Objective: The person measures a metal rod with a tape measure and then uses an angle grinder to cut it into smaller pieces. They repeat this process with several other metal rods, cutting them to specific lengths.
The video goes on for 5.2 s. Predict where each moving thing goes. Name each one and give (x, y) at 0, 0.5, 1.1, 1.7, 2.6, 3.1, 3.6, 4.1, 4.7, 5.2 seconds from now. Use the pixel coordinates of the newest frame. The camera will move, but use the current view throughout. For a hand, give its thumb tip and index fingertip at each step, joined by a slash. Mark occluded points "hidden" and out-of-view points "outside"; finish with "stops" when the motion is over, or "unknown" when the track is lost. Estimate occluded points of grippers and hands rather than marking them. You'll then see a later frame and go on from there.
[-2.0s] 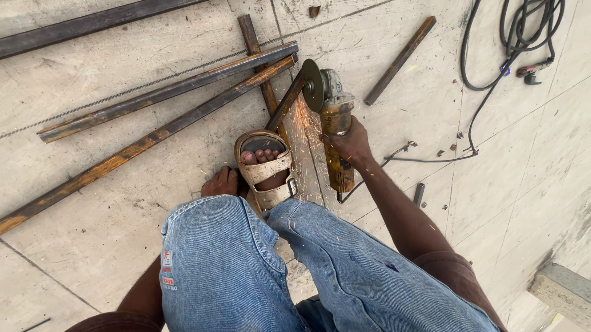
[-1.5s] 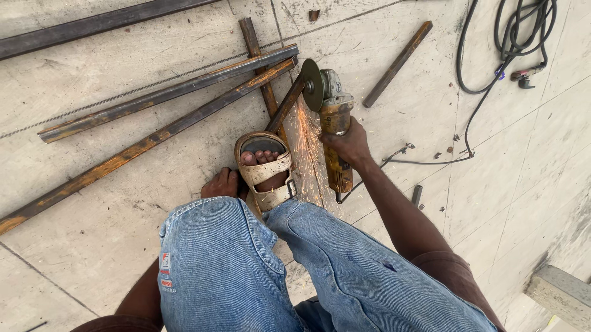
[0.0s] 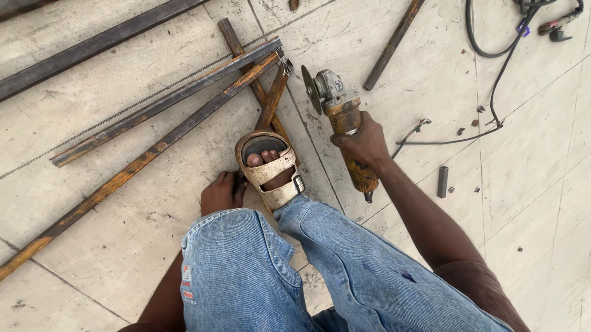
yellow angle grinder: (344, 122) (344, 98) (342, 109) (346, 99) (354, 90) (344, 99) (351, 107) (334, 122) (338, 113) (348, 121)
short rusty square metal tube: (261, 127) (205, 143) (205, 145) (204, 142) (209, 142) (208, 143) (206, 148) stops
left hand: (243, 185)/(234, 179) (204, 156)/(190, 157) (205, 154)/(192, 155) (202, 148)/(195, 156) (205, 151)/(196, 151) (197, 147)/(192, 167) (206, 155)/(195, 161) (194, 144)/(192, 172) (199, 138)/(198, 171) (199, 137)/(196, 169)
right hand: (334, 140)/(352, 123) (345, 120)/(367, 85) (342, 128)/(360, 95) (347, 123)/(367, 89) (353, 111)/(375, 75) (338, 119)/(361, 86) (344, 129)/(365, 104) (324, 137)/(333, 120) (331, 131)/(341, 113) (340, 141)/(349, 125)

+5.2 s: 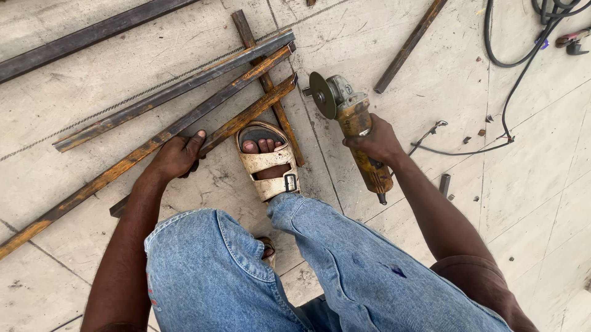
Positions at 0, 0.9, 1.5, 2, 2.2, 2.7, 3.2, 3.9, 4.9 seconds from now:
yellow angle grinder: (356, 125) (380, 106) (377, 98) (369, 133) (363, 139) (358, 139) (358, 142) (357, 138) (356, 137)
short rusty square metal tube: (207, 144) (212, 138) (209, 143) (218, 130) (218, 132) (267, 127) stops
long rusty square metal tube with mitred ends: (145, 150) (145, 150) (145, 150) (145, 150) (145, 150) (145, 153) (148, 158) (143, 157) (136, 164)
left hand: (204, 133)/(201, 164) (206, 129)/(192, 114) (354, 156)/(353, 147) (202, 147)/(200, 130) (202, 149)/(196, 132) (180, 140)/(164, 130) (178, 145)/(159, 139) (172, 151)/(156, 145) (178, 150)/(154, 147)
right hand: (346, 145)/(358, 129) (376, 103)/(366, 102) (389, 96)/(365, 94) (377, 134)/(353, 133) (372, 136)/(352, 138) (348, 150)/(364, 154) (347, 148)/(363, 152) (346, 144)/(362, 148) (341, 145)/(366, 140)

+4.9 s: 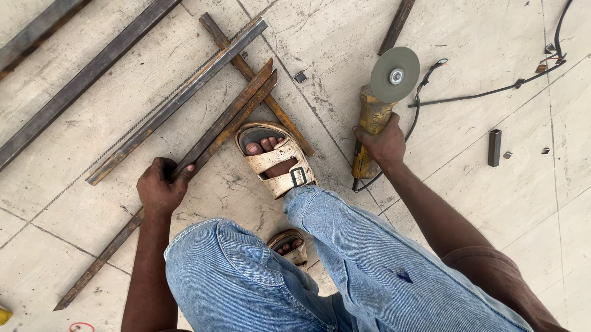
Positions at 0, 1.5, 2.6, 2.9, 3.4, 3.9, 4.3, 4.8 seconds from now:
yellow angle grinder: (375, 116) (437, 106) stops
long rusty square metal tube with mitred ends: (168, 183) outside (355, 130) (354, 132) stops
left hand: (192, 168)/(173, 169) (202, 39)/(281, 21) (328, 91)/(322, 99) stops
right hand: (354, 131)/(384, 120) (372, 152)/(446, 77) (390, 180)/(399, 171) (387, 183)/(395, 179) (383, 187)/(392, 184) stops

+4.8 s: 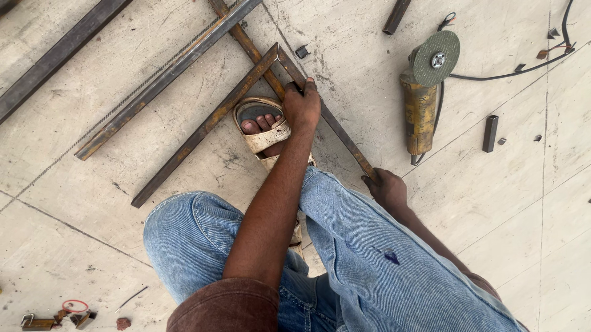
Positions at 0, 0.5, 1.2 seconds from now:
short rusty square metal tube: (206, 127) (206, 127) (191, 133)
long rusty square metal tube with mitred ends: (335, 125) (341, 118) (454, 130)
left hand: (309, 81)/(302, 89) (318, 70)/(313, 78) (189, 158)/(172, 138)
right hand: (363, 178)/(372, 176) (369, 173)/(378, 171) (511, 71)/(487, 79)

